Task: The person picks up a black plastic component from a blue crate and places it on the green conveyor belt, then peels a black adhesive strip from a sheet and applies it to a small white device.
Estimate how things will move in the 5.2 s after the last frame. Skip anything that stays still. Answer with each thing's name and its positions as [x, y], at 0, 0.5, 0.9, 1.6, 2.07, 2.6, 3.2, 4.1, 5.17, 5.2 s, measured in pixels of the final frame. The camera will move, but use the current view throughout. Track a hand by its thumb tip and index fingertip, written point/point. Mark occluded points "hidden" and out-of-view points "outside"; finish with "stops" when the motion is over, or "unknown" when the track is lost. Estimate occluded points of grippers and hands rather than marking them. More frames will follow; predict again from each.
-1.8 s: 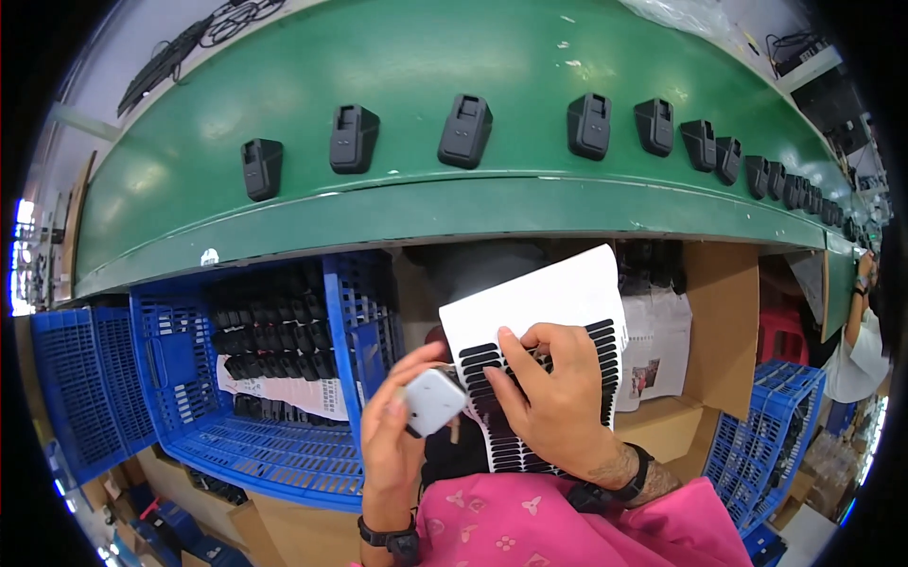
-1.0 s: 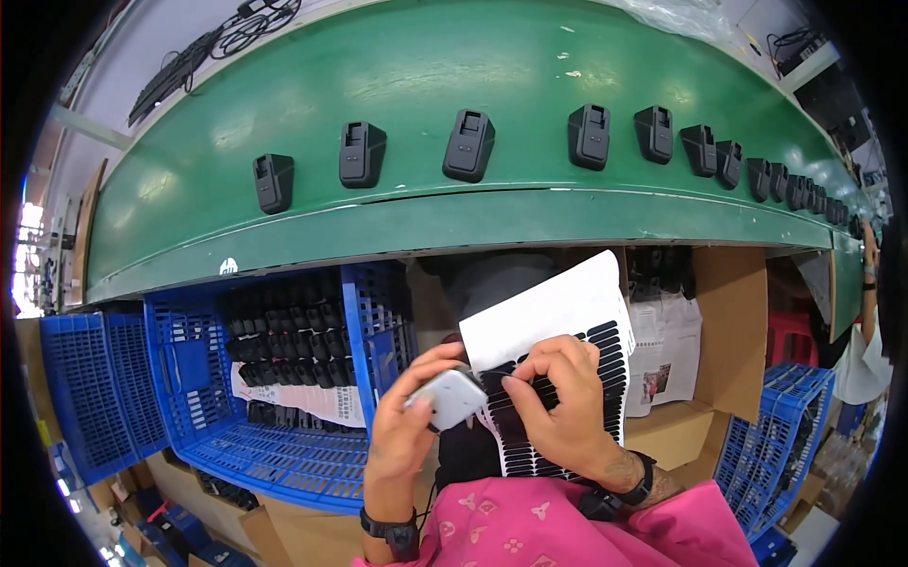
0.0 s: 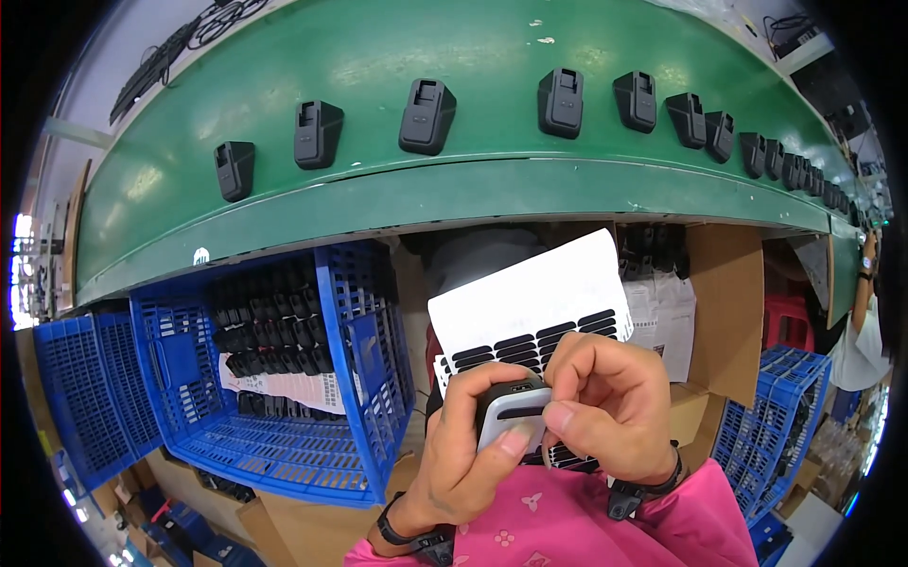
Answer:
black plastic device with white base: [512, 417] [514, 411] [514, 407] [510, 401] [442, 406] [230, 390] [233, 368] hidden hidden hidden
black plastic device with white base: [234, 170] [234, 170] [234, 170] [234, 170] [234, 170] [234, 170] [234, 170] [205, 187] [556, 339] [561, 338]
black adhesive strip: [521, 412] [520, 401] [519, 397] [517, 384] hidden hidden hidden hidden hidden hidden
left hand: [523, 433]/[511, 367] [526, 427]/[515, 365] [526, 425]/[512, 362] [500, 396]/[513, 356] [432, 458]/[393, 358] [243, 394]/[224, 386] [239, 373]/[224, 366] [215, 182]/[191, 156] [551, 355]/[527, 294] [554, 356]/[531, 294]
right hand: [552, 410]/[565, 404] [550, 404]/[563, 399] [548, 400]/[567, 396] [548, 375]/[544, 371] [464, 354]/[463, 370] [254, 365]/[242, 341] [254, 285]/[232, 279] [307, 432]/[296, 407] [601, 311]/[608, 304] [605, 312]/[611, 306]

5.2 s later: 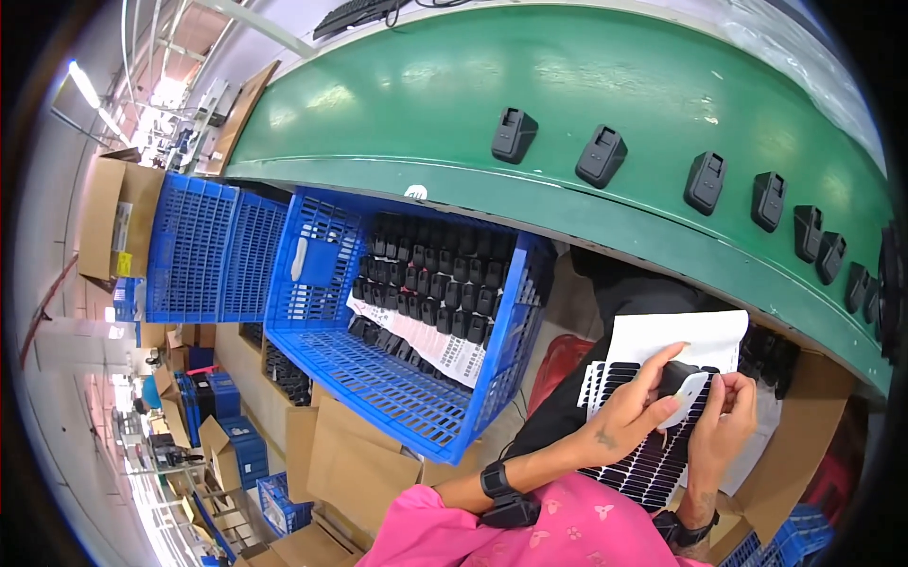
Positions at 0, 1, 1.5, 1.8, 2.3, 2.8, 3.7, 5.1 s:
black plastic device with white base: [682, 391] [657, 414] [656, 413] [656, 413] [656, 412] [640, 442] [607, 387] [639, 417]
black adhesive strip: hidden [672, 407] [673, 411] [673, 408] [670, 407] [621, 439] hidden hidden
left hand: [677, 400]/[680, 346] [663, 426]/[673, 380] [664, 425]/[671, 378] [663, 424]/[671, 379] [660, 424]/[667, 380] [644, 452]/[654, 397] [601, 381]/[620, 365] [645, 432]/[656, 377]
right hand: [720, 385]/[726, 384] [698, 414]/[696, 415] [701, 418]/[697, 414] [698, 413]/[697, 411] [694, 408]/[694, 406] [654, 459]/[668, 450] [644, 381]/[651, 367] [685, 414]/[684, 415]

